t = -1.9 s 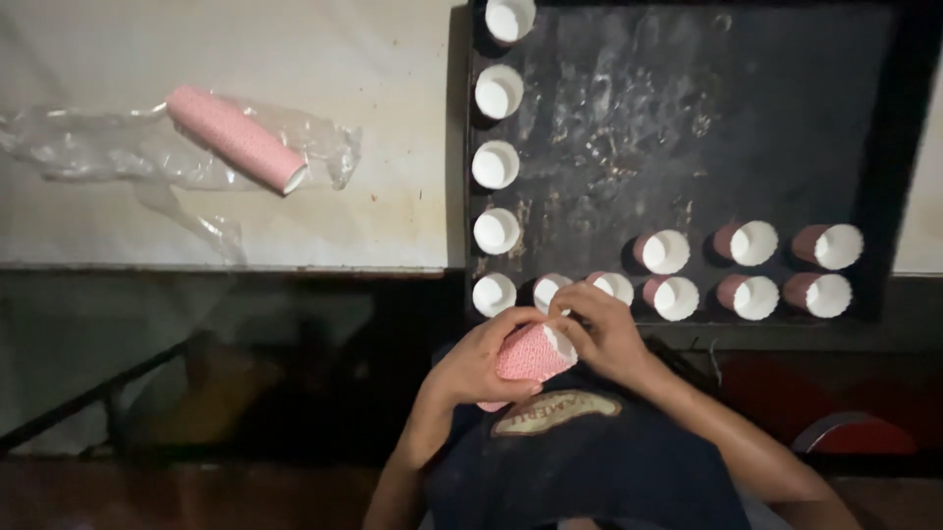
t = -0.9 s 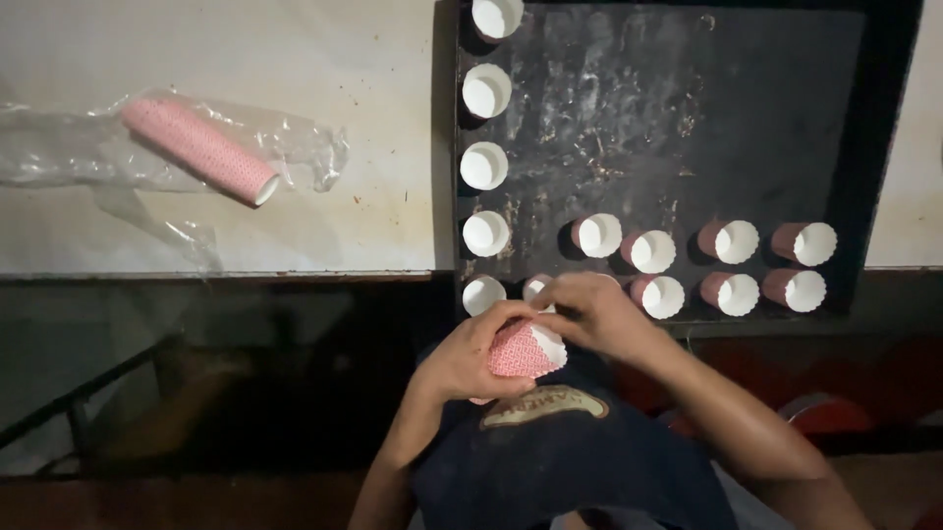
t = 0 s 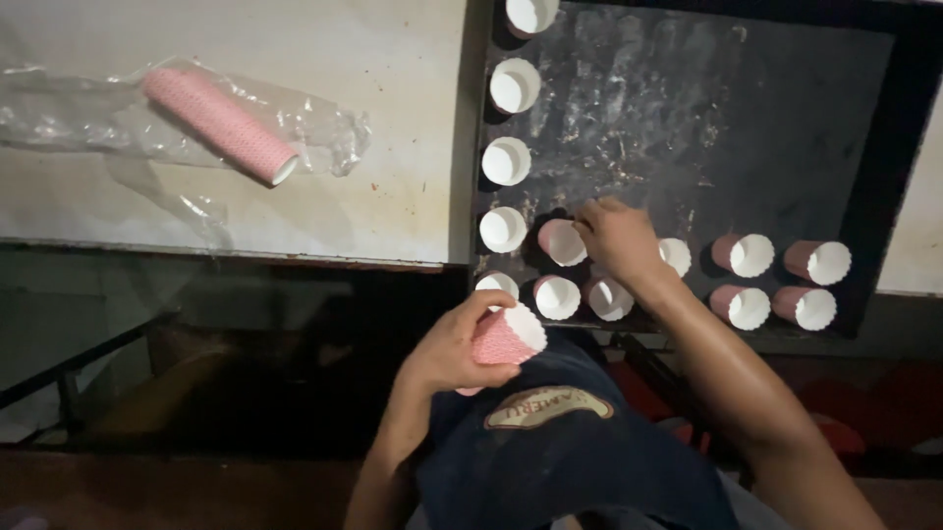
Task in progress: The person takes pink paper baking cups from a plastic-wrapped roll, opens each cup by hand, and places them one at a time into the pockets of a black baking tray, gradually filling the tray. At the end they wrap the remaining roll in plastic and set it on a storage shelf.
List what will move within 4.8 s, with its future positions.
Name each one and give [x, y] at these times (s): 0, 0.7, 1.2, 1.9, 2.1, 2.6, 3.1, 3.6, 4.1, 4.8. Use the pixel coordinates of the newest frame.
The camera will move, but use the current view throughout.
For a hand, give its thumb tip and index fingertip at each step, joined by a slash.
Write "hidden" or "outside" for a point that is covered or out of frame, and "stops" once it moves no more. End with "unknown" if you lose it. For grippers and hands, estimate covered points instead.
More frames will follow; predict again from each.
short stack of pink baking cups: [504, 339] [505, 345] [510, 353] [547, 350] [572, 333] [682, 312] [722, 313] [665, 306] [703, 308] [743, 306]
pink paper baking cup: [563, 241] [622, 219] stops
pink paper baking cup: hidden [554, 326] [564, 196] [571, 163] stops
pink paper baking cup: hidden hidden hidden hidden [625, 306] [657, 147] [629, 163] stops
pink paper baking cup: hidden hidden hidden hidden hidden hidden hidden [716, 185] [679, 177] [679, 177]
left hand: [512, 371]/[508, 301] [520, 381]/[518, 308] [516, 389]/[517, 309] [545, 385]/[554, 312] [585, 371]/[584, 292] [703, 349]/[666, 265] [739, 345]/[721, 268] [689, 337]/[665, 274] [724, 343]/[700, 271] [763, 347]/[756, 268]
right hand: [575, 226]/[579, 217] [563, 298]/[565, 289] [583, 181]/[594, 163] [584, 304]/[585, 286] [627, 273]/[626, 260] [677, 140]/[687, 127] [725, 285]/[721, 272] [745, 168]/[751, 162] [713, 273]/[715, 254] [801, 278]/[796, 267]

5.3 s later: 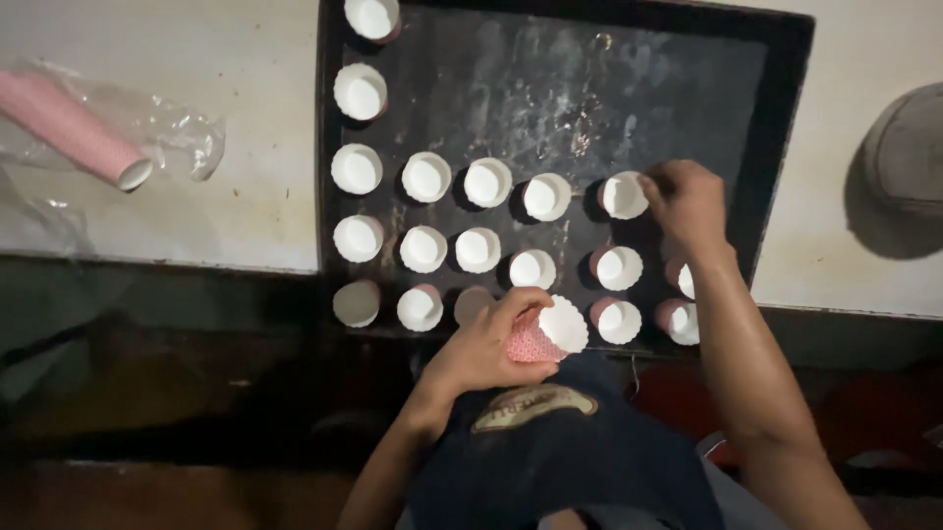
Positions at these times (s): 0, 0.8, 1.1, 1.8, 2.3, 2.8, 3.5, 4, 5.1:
short stack of pink baking cups: [545, 333] [572, 339] [568, 339] [543, 358] [452, 358] [335, 351] [310, 344] [306, 369] [458, 320]
pink paper baking cup: [623, 194] [599, 209] stops
pink paper baking cup: hidden hidden [640, 289] [666, 220] stops
pink paper baking cup: hidden hidden hidden hidden hidden [406, 157] [358, 118] stops
pink paper baking cup: hidden hidden hidden hidden hidden hidden [313, 308] [357, 20] [357, 20]
left hand: [551, 373]/[544, 304] [574, 380]/[580, 302] [579, 377]/[586, 283] [553, 401]/[543, 316] [457, 402]/[458, 315] [345, 396]/[343, 315] [320, 386]/[316, 307] [322, 417]/[311, 293] [465, 358]/[454, 281]
right hand: [637, 186]/[650, 176] [628, 280]/[637, 267] [664, 276]/[661, 259] [574, 323]/[574, 297] [461, 336]/[473, 319] [449, 143]/[466, 136] [380, 270]/[386, 261] [442, 75]/[449, 72] [509, 98]/[522, 86]

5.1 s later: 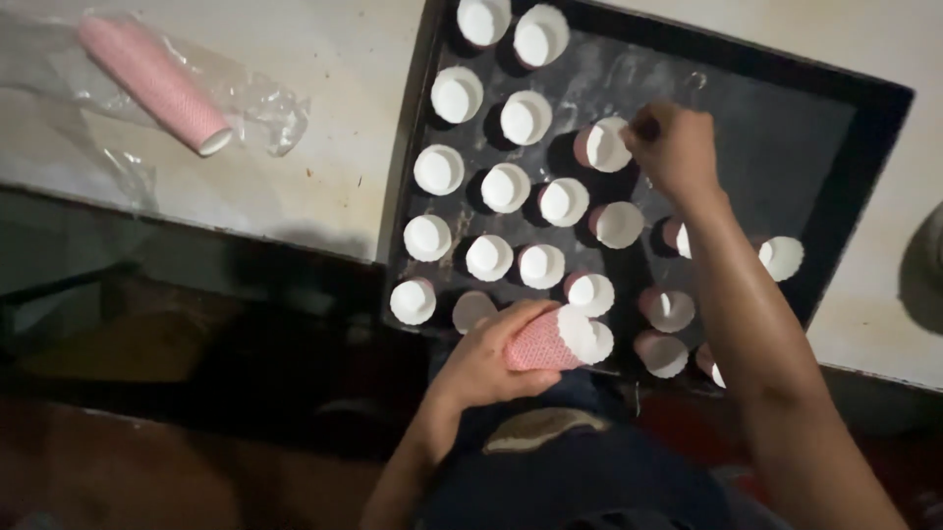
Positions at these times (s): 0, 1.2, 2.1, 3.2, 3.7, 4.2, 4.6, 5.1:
short stack of pink baking cups: [551, 340] [482, 318] [539, 322] [430, 289] hidden hidden hidden hidden
long roll of pink baking cups: [155, 84] [155, 84] [155, 84] [155, 84] [155, 84] [155, 84] [155, 84] [118, 104]
pink paper baking cup: [604, 144] [512, 143] stops
pink paper baking cup: hidden hidden hidden [596, 113] [574, 84] stops
pink paper baking cup: hidden hidden hidden hidden [455, 292] [628, 175] [635, 162] [635, 162]
left hand: [555, 378]/[551, 302] [492, 359]/[503, 280] [563, 375]/[547, 242] [441, 326]/[426, 258] [459, 327]/[456, 256] [421, 309]/[402, 249] [133, 212]/[115, 198] [104, 115]/[89, 119]
right hand: [624, 135]/[639, 125] [651, 88]/[664, 85] [612, 229]/[626, 213] [617, 114]/[623, 106] [519, 270]/[514, 247] [648, 172]/[665, 166] [462, 202]/[466, 194] [102, 156]/[113, 100]

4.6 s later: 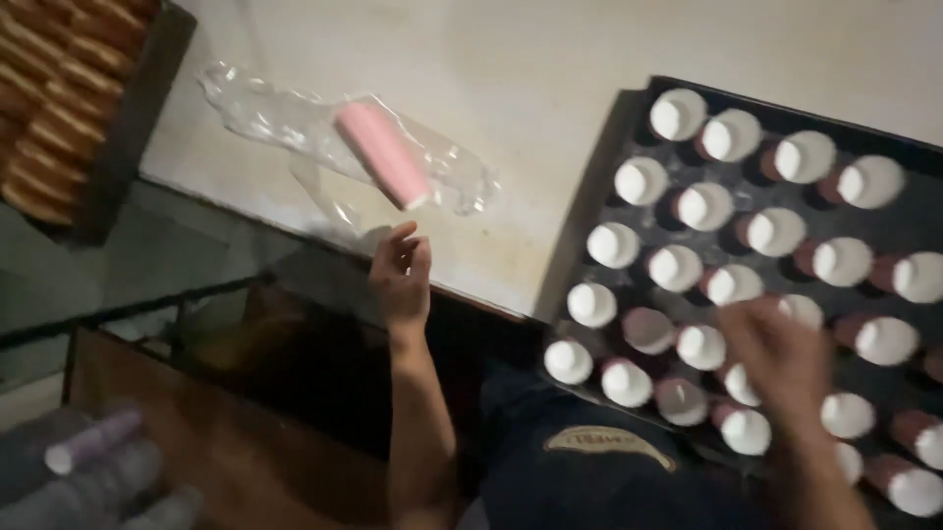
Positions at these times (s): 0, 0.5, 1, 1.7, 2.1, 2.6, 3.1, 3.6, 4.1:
long roll of pink baking cups: [383, 153] [411, 141] [410, 146] [448, 154] stops
short stack of pink baking cups: hidden hidden [475, 239] [724, 413] [809, 485] [806, 496] [829, 515] outside outside
pink paper baking cup: hidden hidden hidden hidden hidden hidden [808, 524] outside outside
left hand: [430, 245]/[419, 229] [411, 151]/[387, 148] [419, 169]/[387, 141] [725, 448]/[760, 381] outside/[857, 457] outside/[842, 465] outside/[886, 497] outside outside
right hand: [735, 320]/[738, 313] [403, 186]/[429, 143] [464, 248]/[495, 212] [738, 394]/[744, 386] [824, 461]/[829, 452] [844, 475]/[848, 468] outside outside outside

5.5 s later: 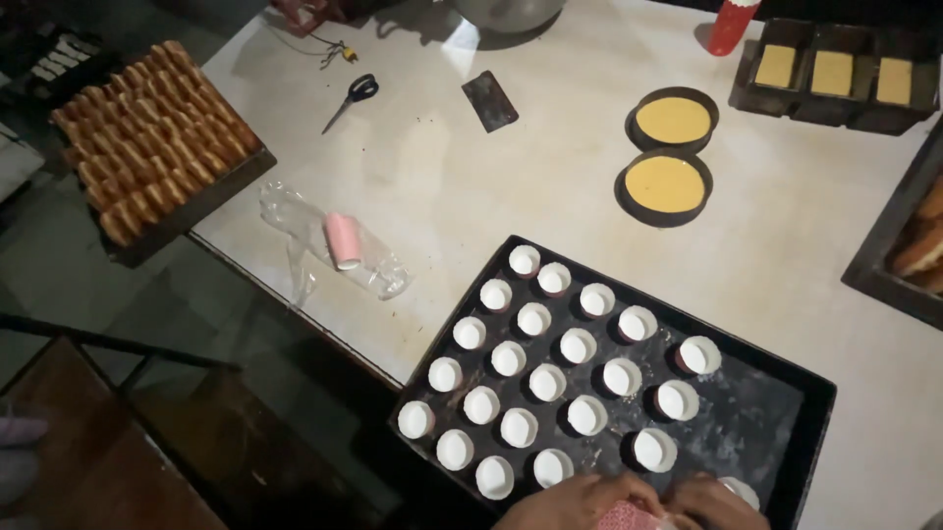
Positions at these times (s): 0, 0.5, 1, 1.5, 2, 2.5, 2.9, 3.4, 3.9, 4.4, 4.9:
short stack of pink baking cups: [631, 518] [585, 491] [547, 468] [483, 465] [550, 524] outside outside outside [432, 432] [269, 329] [219, 238]
pink paper baking cup: hidden hidden hidden [636, 527] [717, 444] [696, 428] [696, 428] [696, 428] [696, 428] [696, 428] hidden
pink paper baking cup: hidden hidden hidden hidden hidden hidden outside [722, 364] [724, 369] [724, 369] hidden

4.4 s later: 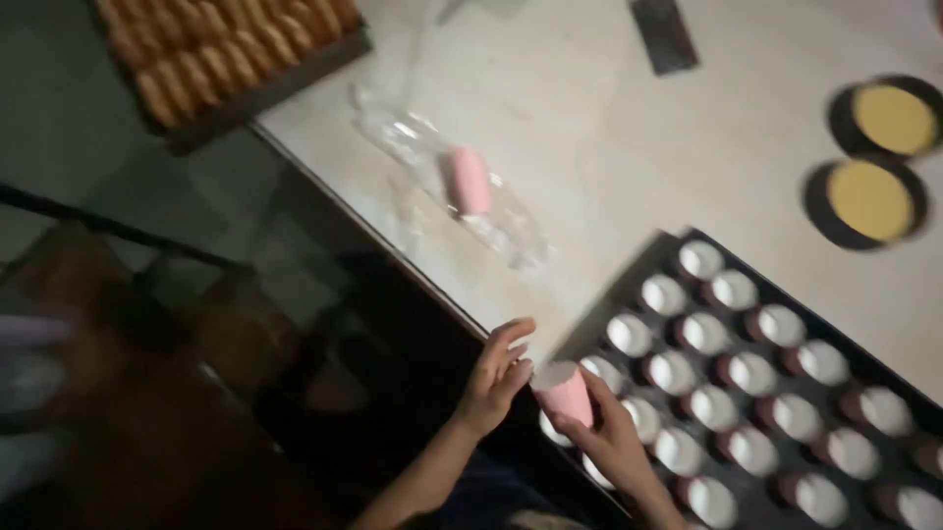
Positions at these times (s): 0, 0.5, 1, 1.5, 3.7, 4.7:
long roll of pink baking cups: [469, 181] [469, 181] [448, 205] [463, 227] hidden [472, 224]
clear plastic wrapper: [435, 169] [435, 169] [435, 169] [435, 169] [435, 169] [415, 171]
short stack of pink baking cups: [563, 397] [456, 241] [442, 198] [445, 180] hidden hidden
left hand: [528, 371]/[530, 336] [408, 193]/[409, 176] [428, 142]/[424, 109] [404, 126]/[413, 113] [428, 155]/[438, 134] [397, 154]/[390, 151]
right hand: [569, 427]/[585, 376] [447, 254]/[470, 238] [428, 206]/[458, 201] [426, 189]/[459, 170] unknown

